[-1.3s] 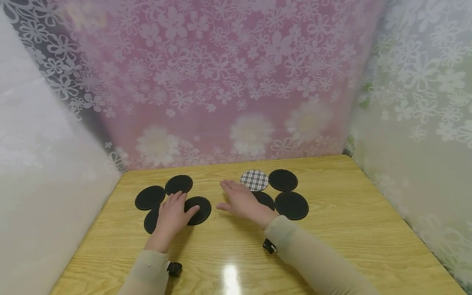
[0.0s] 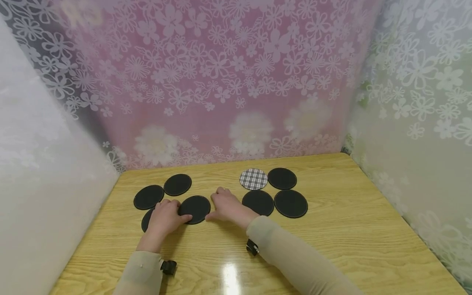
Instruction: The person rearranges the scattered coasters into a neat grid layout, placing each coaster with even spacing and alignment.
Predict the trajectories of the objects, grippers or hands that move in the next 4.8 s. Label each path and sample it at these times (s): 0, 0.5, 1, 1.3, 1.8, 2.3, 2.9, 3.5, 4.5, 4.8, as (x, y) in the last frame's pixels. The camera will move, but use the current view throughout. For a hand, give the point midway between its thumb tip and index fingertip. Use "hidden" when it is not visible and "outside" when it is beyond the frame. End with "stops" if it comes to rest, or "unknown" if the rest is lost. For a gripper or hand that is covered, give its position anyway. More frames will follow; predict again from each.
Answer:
black round coaster: (195, 210) (195, 210) (195, 209) (196, 208) (198, 205) (205, 201) (222, 195) (226, 200) stops
left hand: (191, 213) (191, 216) (191, 214) (192, 212) (193, 206) (201, 201) (217, 195) (220, 203) (221, 207) (221, 207)
right hand: (214, 208) (213, 208) (213, 209) (214, 208) (214, 198) (222, 193) (238, 187) (241, 191) (242, 201) (242, 202)

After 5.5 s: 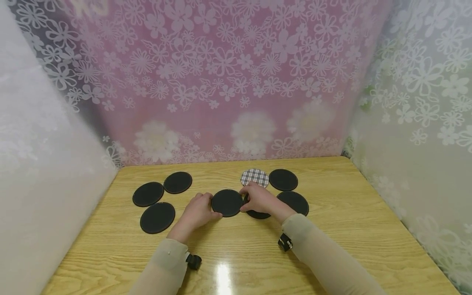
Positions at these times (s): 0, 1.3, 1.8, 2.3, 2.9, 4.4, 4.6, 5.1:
black round coaster: (178, 183) (178, 183) (178, 183) (178, 183) (178, 183) (182, 185) (185, 186) (187, 187)
left hand: (223, 207) (217, 197) (202, 188) (188, 181) (180, 178) (180, 186) (182, 187) (185, 190)
right hand: (244, 202) (244, 193) (231, 182) (218, 178) (209, 181) (203, 187) stops

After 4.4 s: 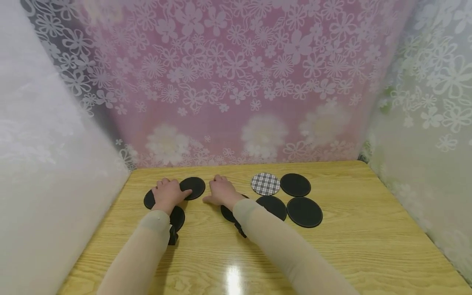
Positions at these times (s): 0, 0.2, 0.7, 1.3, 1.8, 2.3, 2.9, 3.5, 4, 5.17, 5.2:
black round coaster: (192, 188) (194, 190) (196, 191) (195, 190) (198, 187) (202, 184) (214, 181) (227, 178) (232, 178) (236, 183) (237, 183)
left hand: (190, 189) (191, 190) (194, 193) (193, 191) (194, 190) (198, 187) (207, 184) (222, 181) (227, 181) (232, 185) (232, 185)
right hand: (212, 191) (212, 192) (211, 193) (212, 193) (214, 186) (218, 183) (229, 179) (243, 173) (247, 174) (251, 179) (251, 179)

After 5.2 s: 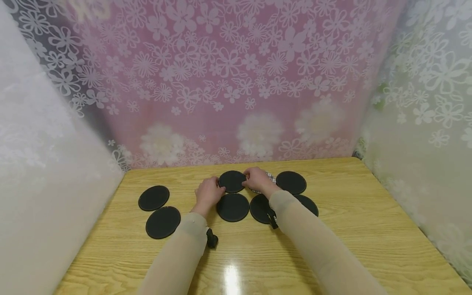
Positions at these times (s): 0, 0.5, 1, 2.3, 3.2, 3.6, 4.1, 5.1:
left hand: (227, 184) (227, 185) (227, 185) (214, 190) (177, 207) (165, 212) (158, 219) (158, 227)
right hand: (247, 178) (248, 179) (248, 179) (235, 184) (203, 202) (191, 209) (183, 216) (181, 221)

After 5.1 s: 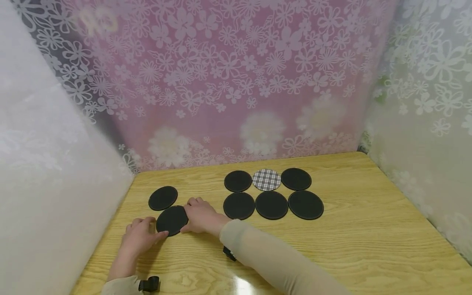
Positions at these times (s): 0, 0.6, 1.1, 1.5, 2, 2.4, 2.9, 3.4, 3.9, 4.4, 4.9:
black round coaster: (173, 220) (173, 221) (173, 219) (173, 218) (178, 214) (186, 207) (199, 198) (205, 201) stops
left hand: (167, 225) (168, 226) (169, 226) (169, 224) (175, 218) (181, 210) (195, 201) (200, 204) stops
right hand: (189, 219) (189, 219) (189, 217) (189, 216) (193, 212) (200, 204) (214, 197) (219, 200) (220, 201) stops

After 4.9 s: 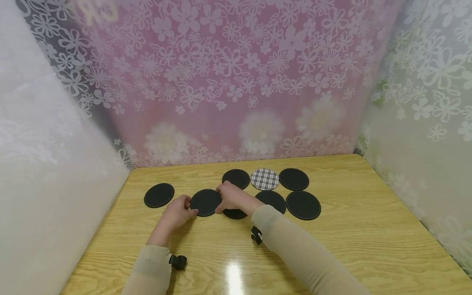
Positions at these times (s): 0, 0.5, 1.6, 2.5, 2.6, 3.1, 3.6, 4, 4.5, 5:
left hand: (199, 205) (200, 204) (200, 204) (186, 192) (182, 191) (162, 189) (155, 193) (158, 197) (161, 199) (163, 199)
right hand: (220, 201) (220, 201) (220, 200) (214, 192) (211, 190) (200, 187) (193, 192) (188, 196) (187, 202) (184, 203)

